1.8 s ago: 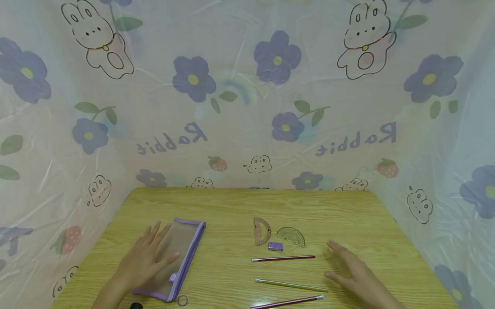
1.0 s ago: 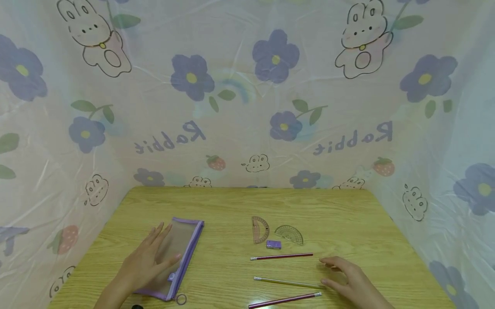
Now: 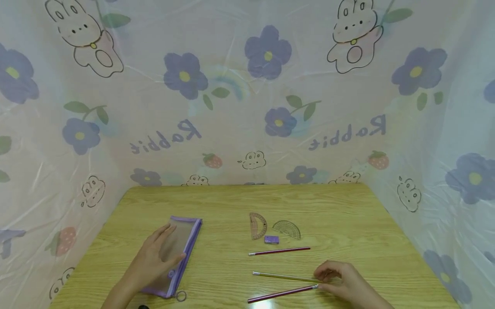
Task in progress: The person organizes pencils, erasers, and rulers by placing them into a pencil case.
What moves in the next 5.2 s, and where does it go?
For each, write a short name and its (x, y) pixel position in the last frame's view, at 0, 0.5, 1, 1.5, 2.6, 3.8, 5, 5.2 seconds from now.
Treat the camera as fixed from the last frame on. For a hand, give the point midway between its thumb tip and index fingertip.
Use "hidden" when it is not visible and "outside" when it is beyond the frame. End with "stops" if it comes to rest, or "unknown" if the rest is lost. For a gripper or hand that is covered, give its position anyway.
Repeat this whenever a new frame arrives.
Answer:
left hand: (181, 242) (183, 244) (185, 246) (185, 248) (189, 251) (186, 256) stops
right hand: (320, 284) (318, 290) (317, 290) (316, 293) stops

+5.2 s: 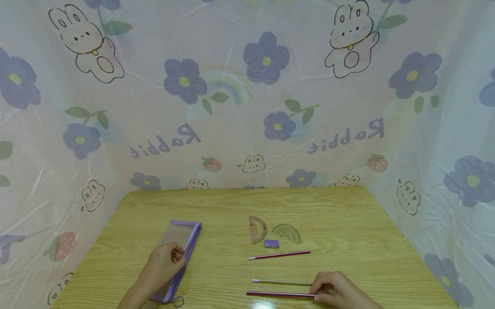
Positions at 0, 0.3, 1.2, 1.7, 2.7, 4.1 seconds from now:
red striped pencil: (283, 295) (282, 293) (276, 281) (271, 274) (268, 267) (253, 258)
right hand: (315, 300) (316, 299) (309, 290) (303, 284) (298, 279) (281, 269)

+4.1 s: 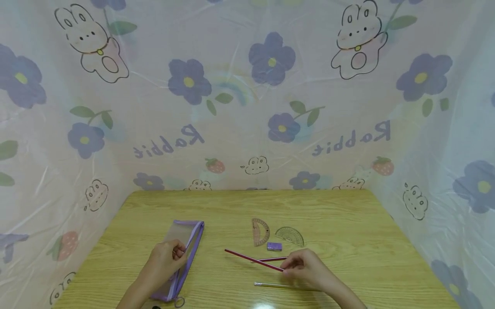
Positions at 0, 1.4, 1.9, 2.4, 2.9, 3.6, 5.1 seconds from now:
red striped pencil: (256, 261) (244, 251) (235, 248) (228, 246) (225, 245) (218, 246) (210, 247)
right hand: (285, 273) (270, 265) (261, 262) (253, 260) (248, 261) (239, 261) (222, 261)

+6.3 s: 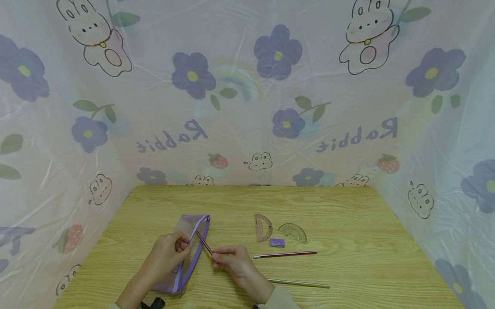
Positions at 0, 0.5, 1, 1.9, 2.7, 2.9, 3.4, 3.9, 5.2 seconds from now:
red striped pencil: (205, 244) (202, 244) (201, 243) (195, 247) (188, 255) stops
right hand: (213, 256) (209, 255) (206, 254) (199, 258) (193, 260) (194, 260) (197, 258) (202, 255) (219, 252)

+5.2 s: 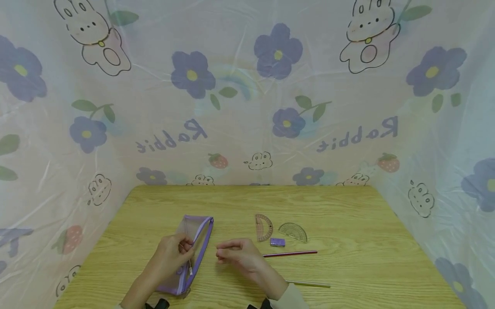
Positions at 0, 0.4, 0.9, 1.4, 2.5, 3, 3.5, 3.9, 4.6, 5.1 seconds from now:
right hand: (219, 253) (234, 254) (248, 254) (257, 252) (274, 255) (287, 258) (297, 259) (304, 259) (320, 267) (326, 275)

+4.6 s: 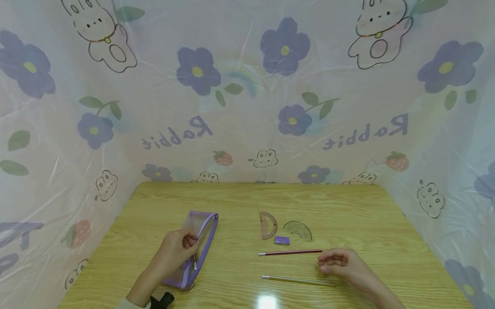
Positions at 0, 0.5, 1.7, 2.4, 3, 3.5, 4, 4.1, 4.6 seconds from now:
right hand: (325, 266) (331, 275) (331, 285) stops

